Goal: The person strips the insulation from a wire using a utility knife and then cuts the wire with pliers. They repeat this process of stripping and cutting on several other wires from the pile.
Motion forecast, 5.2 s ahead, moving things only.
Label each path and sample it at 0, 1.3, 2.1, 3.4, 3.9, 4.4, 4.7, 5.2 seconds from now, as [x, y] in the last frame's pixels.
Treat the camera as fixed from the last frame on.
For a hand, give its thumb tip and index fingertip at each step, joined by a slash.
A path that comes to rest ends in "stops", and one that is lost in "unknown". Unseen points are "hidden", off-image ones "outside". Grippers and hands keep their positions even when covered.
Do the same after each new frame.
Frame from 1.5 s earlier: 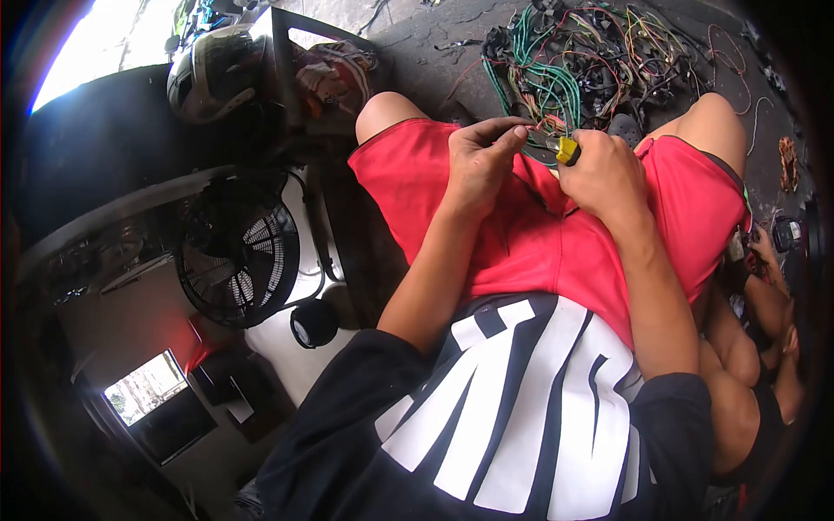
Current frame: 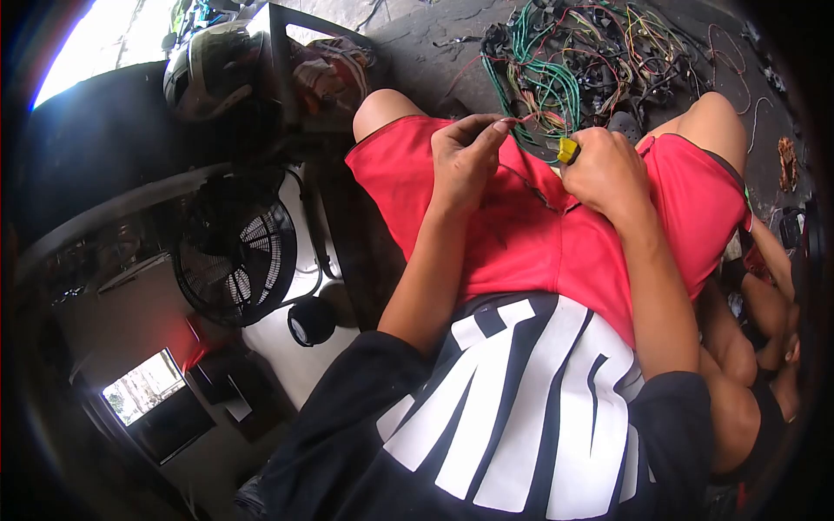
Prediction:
yellow-handled pliers: [567, 150] [564, 149] [566, 151] [576, 137] [611, 90] [635, 77] [644, 74] [579, 89]
thin red wire: [520, 120] [524, 126] [534, 130] [523, 134] [552, 101] [592, 80] [582, 69] [536, 69]
left hand: [502, 126]/[508, 124] [506, 129]/[523, 125] [523, 138]/[528, 128] [503, 138]/[510, 95] [534, 117]/[531, 126] [585, 101]/[578, 104] [558, 81]/[554, 81] [526, 85]/[534, 82]
right hand: [574, 157]/[580, 153] [580, 159]/[576, 150] [575, 157]/[581, 153] [546, 128]/[550, 138] [579, 78]/[583, 86] [607, 54]/[612, 64] [618, 53]/[622, 63] [581, 106]/[580, 86]

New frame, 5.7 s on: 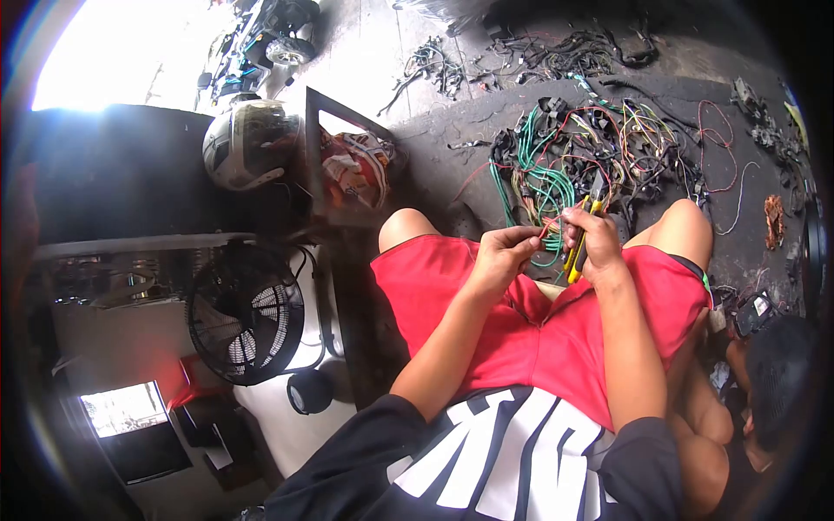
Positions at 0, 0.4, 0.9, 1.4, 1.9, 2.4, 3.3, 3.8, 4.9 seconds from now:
yellow-handled pliers: [588, 219] [590, 216] [553, 238] [550, 237] [557, 236] [545, 244] stops
thin red wire: [549, 228] [555, 227] [539, 217] [538, 221] [528, 225] [533, 227] [533, 231] [531, 229] [525, 232]
left hand: [538, 239]/[543, 232] [544, 241]/[553, 234] [528, 226]/[535, 222] [526, 233]/[534, 226] [517, 238]/[523, 231] stops
right hand: [568, 208]/[569, 213] [569, 208]/[571, 212] [564, 247]/[563, 236] [565, 239]/[562, 238] [566, 241]/[564, 236] [557, 247]/[557, 245] [555, 252]/[553, 250] [565, 239]/[561, 235] [549, 247]/[551, 246]

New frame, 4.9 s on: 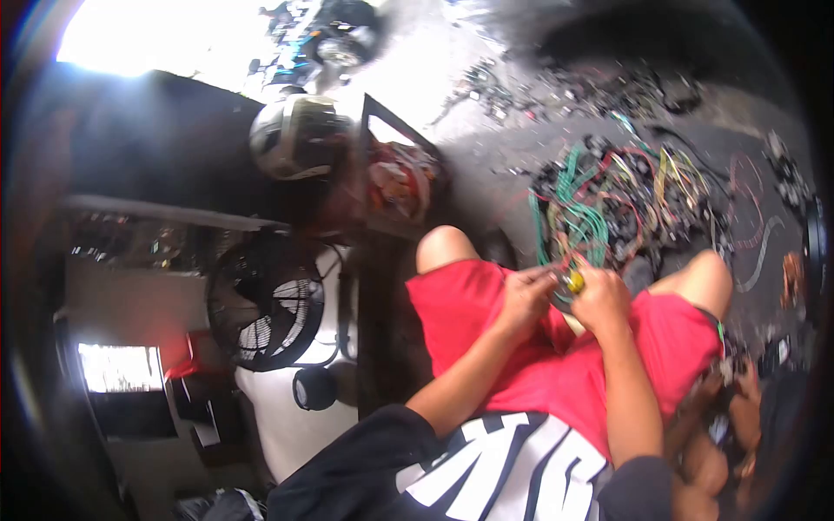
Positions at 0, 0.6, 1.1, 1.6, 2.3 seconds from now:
yellow-handled pliers: [575, 280] [589, 268] [583, 273] [600, 261] [586, 230]
thin red wire: [563, 264] [566, 263] [566, 265] [570, 255] [574, 222]
left hand: [554, 274]/[562, 266] [559, 273]/[567, 265] [566, 277]/[575, 272] [556, 269]/[561, 260] [529, 164]/[531, 162]
right hand: [583, 282]/[584, 281] [578, 270]/[582, 252] [573, 271]/[580, 271] [580, 259]/[585, 265] [583, 220]/[585, 226]

